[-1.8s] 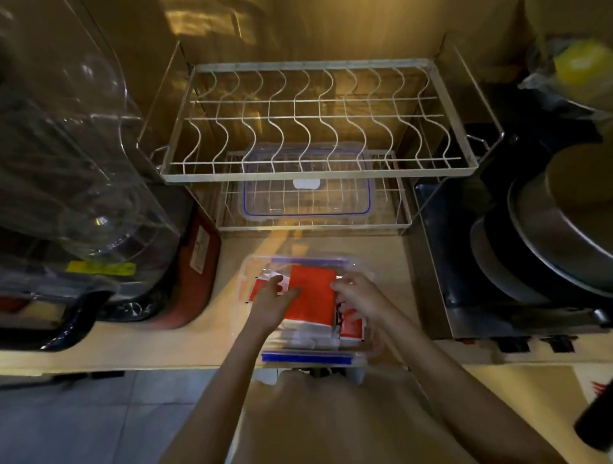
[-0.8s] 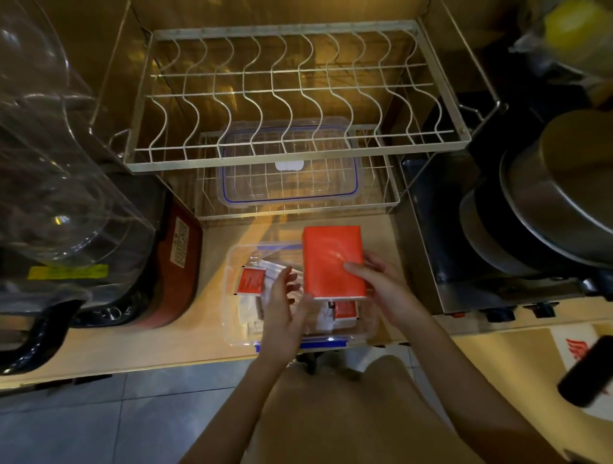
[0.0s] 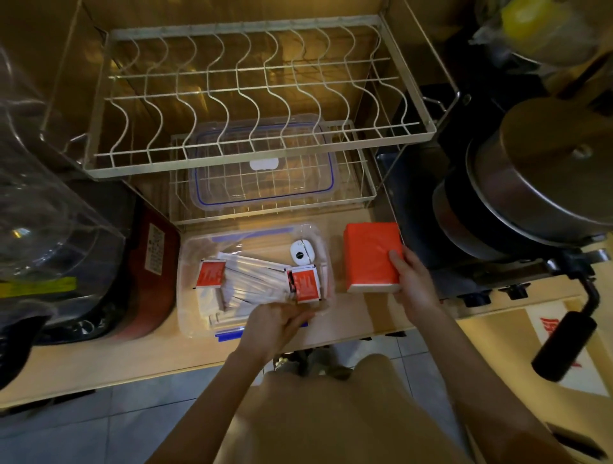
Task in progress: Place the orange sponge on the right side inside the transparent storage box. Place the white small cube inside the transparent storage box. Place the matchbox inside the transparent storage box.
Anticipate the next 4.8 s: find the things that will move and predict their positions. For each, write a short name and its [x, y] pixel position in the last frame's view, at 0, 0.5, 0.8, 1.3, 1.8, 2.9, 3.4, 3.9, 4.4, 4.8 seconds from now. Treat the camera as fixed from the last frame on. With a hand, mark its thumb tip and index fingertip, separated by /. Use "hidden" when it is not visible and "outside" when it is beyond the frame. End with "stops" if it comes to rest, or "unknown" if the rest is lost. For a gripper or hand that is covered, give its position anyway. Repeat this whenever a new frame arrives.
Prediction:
orange rectangular pack (sponge): [373, 255] [351, 257] stops
white cube charger: [210, 299] [210, 299] [210, 299] [210, 299] [201, 300] [343, 223] [355, 243] stops
small red and white packet: [306, 284] [306, 284] [306, 284] [306, 284] [306, 284] [306, 284] [306, 284] [306, 284] [275, 267] [276, 269]
left hand: [311, 312]/[311, 317] [314, 315]/[317, 310] [317, 315]/[317, 312] [217, 296]/[197, 280] [218, 314]/[196, 289] [282, 300]/[270, 276] [278, 300]/[272, 286] [260, 286]/[256, 276] [235, 292]/[229, 263] [231, 285]/[229, 267]
right hand: [390, 249]/[392, 242] [366, 250]/[371, 244] [365, 242]/[368, 231] [257, 275]/[252, 276] [206, 307]/[214, 308] [348, 228]/[356, 222] [359, 244]/[366, 240] [310, 248]/[302, 245] [292, 287]/[293, 260] [300, 292]/[296, 261]

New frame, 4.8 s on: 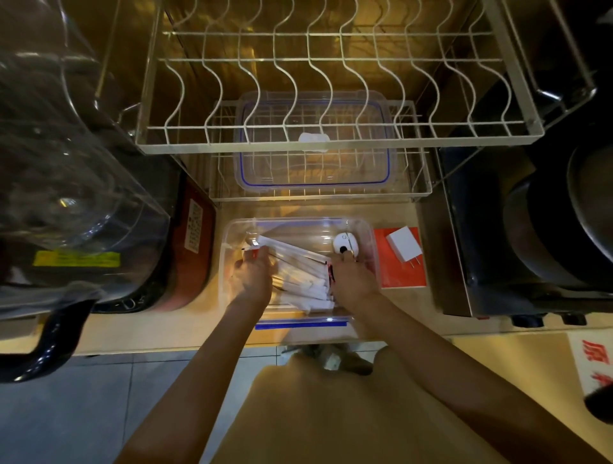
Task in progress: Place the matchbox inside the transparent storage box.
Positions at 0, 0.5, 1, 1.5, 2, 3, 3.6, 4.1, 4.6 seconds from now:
small red and white packet: [251, 255] [286, 261] [324, 267] [332, 268] [311, 270] [324, 263] [331, 277] [350, 292] [347, 292]
small red and white packet: [332, 275] [335, 274] [358, 258] [344, 266] hidden hidden hidden hidden hidden
left hand: [265, 269]/[264, 250] [256, 261]/[265, 234] [318, 272]/[316, 268] [330, 276]/[329, 269] [306, 273]/[299, 263] [312, 275]/[316, 263] [325, 279]/[319, 260] [345, 280]/[346, 269] [339, 276]/[342, 275]
right hand: [336, 285]/[334, 252] [351, 269]/[345, 250] [368, 259]/[370, 241] [352, 264]/[350, 248] [342, 275]/[336, 269] [330, 250]/[333, 254] [349, 257]/[342, 253] [375, 255]/[373, 248] [374, 255]/[372, 249]

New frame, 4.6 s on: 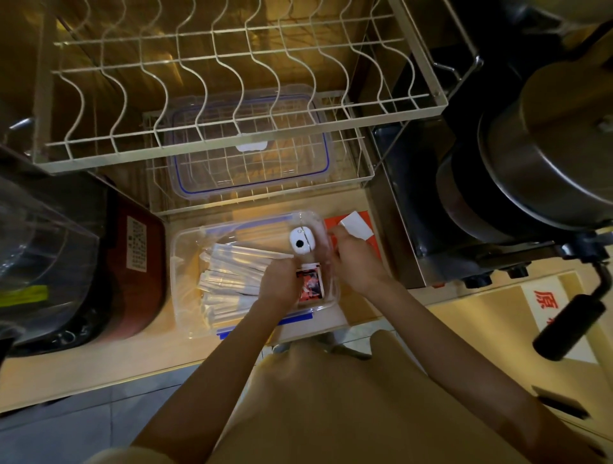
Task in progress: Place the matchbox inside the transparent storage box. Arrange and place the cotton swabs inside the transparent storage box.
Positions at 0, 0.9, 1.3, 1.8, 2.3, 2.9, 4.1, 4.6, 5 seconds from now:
bunch of white wrapped swabs: [239, 281] [247, 282] [255, 285] [250, 292] [246, 302] [260, 296] [266, 299] [265, 296] [260, 297]
left hand: [299, 271]/[302, 269] [267, 280]/[266, 249] [240, 281]/[249, 249] [234, 301]/[244, 260] [236, 295]/[244, 275] [262, 305]/[257, 266] [262, 299]/[264, 279] [262, 302]/[265, 270] [258, 301]/[262, 276]
right hand: [326, 244]/[324, 239] [307, 276]/[306, 277] [284, 269]/[276, 259] [265, 298]/[257, 265] [264, 291]/[256, 281] [295, 261]/[283, 266] [297, 285]/[289, 294] [288, 283]/[285, 296] [280, 288]/[278, 299]

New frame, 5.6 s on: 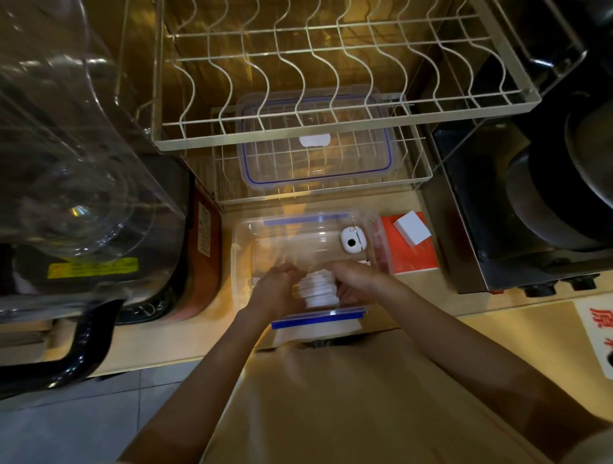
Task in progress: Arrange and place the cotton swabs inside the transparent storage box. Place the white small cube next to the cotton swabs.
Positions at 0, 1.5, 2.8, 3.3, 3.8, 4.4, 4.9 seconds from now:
white cube charger: [412, 229] [412, 229] [412, 229] [412, 229] [411, 225] [343, 235] [332, 237]
bunch of white wrapped swabs: [317, 289] [302, 290] [319, 293] stops
left hand: [306, 299]/[307, 267] [297, 293]/[288, 262] [311, 283]/[300, 258] [315, 278]/[303, 256] [314, 276]/[307, 255] [323, 286]/[318, 267] [319, 280]/[307, 262]
right hand: [323, 270]/[324, 285] [317, 294]/[311, 286] [331, 274]/[336, 235] [340, 259]/[342, 235] [406, 237]/[420, 215] [334, 239]/[344, 243] [323, 242]/[344, 231]

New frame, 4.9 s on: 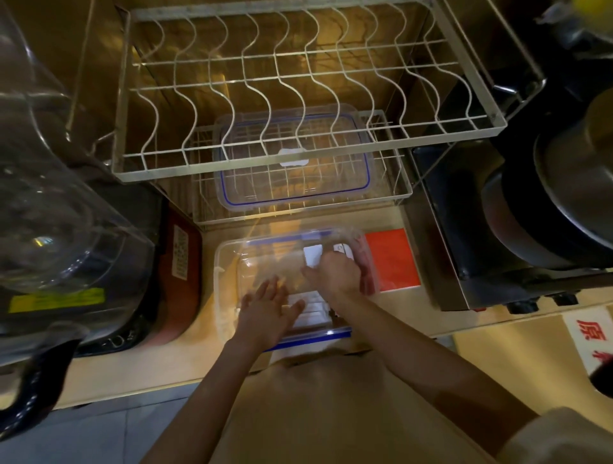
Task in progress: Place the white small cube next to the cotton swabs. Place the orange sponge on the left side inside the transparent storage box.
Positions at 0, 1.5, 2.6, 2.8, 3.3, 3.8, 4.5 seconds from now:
orange rectangular pack (sponge): [392, 259] [392, 259] [410, 239] [411, 230] [316, 242] [271, 270] [263, 279]
left hand: [299, 301]/[289, 282] [349, 262]/[353, 249] [411, 219]/[403, 196] [401, 215]/[389, 191] [304, 257]/[277, 237] [259, 294]/[240, 276] [283, 306]/[253, 267]
right hand: [304, 262]/[325, 249] [410, 250]/[405, 244] [433, 252]/[429, 250] [444, 233]/[442, 226] [347, 229]/[352, 214] [297, 265]/[294, 250] [294, 274]/[289, 274]

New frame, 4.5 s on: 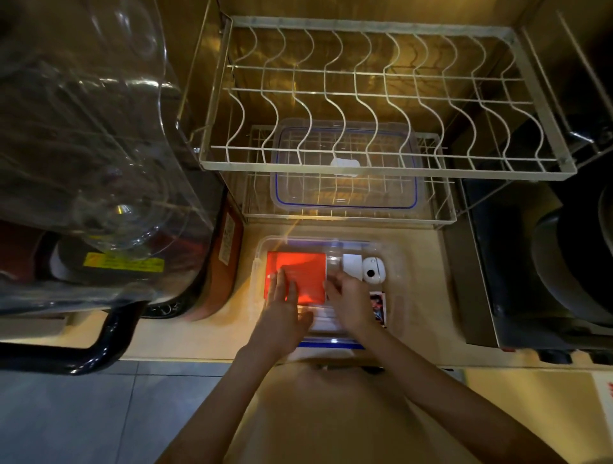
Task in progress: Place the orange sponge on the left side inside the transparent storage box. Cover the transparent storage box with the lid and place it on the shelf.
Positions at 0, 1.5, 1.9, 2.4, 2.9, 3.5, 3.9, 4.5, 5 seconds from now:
transparent lid with blue seal: [345, 166] [345, 166] [345, 166] [345, 166] [345, 166] [344, 168] [344, 188] [356, 248] [356, 279]
left hand: [313, 308]/[290, 265] [318, 316]/[305, 315] [323, 319]/[305, 321] [320, 313]/[306, 312] [303, 218]/[305, 211] [277, 189]/[273, 195] [271, 219]/[260, 191] [251, 282]/[270, 275] [293, 306]/[287, 279]
right hand: [326, 279]/[321, 278] [338, 317]/[322, 304] [336, 318]/[326, 314] [350, 300]/[333, 298] [410, 218]/[399, 215] [421, 198]/[416, 196] [429, 218]/[422, 217] [459, 269]/[451, 263] [467, 255]/[469, 239]

